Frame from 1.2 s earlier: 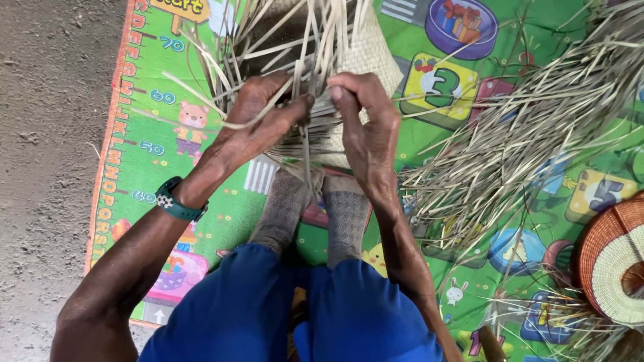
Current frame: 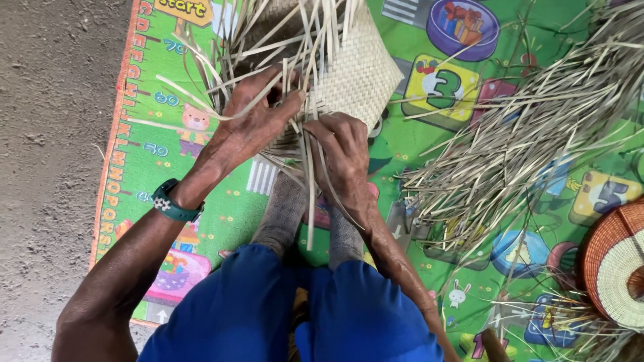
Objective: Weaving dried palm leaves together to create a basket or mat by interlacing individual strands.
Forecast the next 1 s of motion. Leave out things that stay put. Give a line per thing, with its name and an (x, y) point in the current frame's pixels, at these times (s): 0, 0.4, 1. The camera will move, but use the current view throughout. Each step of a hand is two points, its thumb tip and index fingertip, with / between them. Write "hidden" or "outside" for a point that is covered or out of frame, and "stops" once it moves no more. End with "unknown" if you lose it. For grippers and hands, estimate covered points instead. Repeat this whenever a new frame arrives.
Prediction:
left hand: (297, 129)/(297, 88) (288, 114)/(293, 85) (332, 109)/(341, 95)
right hand: (303, 141)/(306, 126) (310, 148)/(302, 130) (346, 110)/(334, 99)

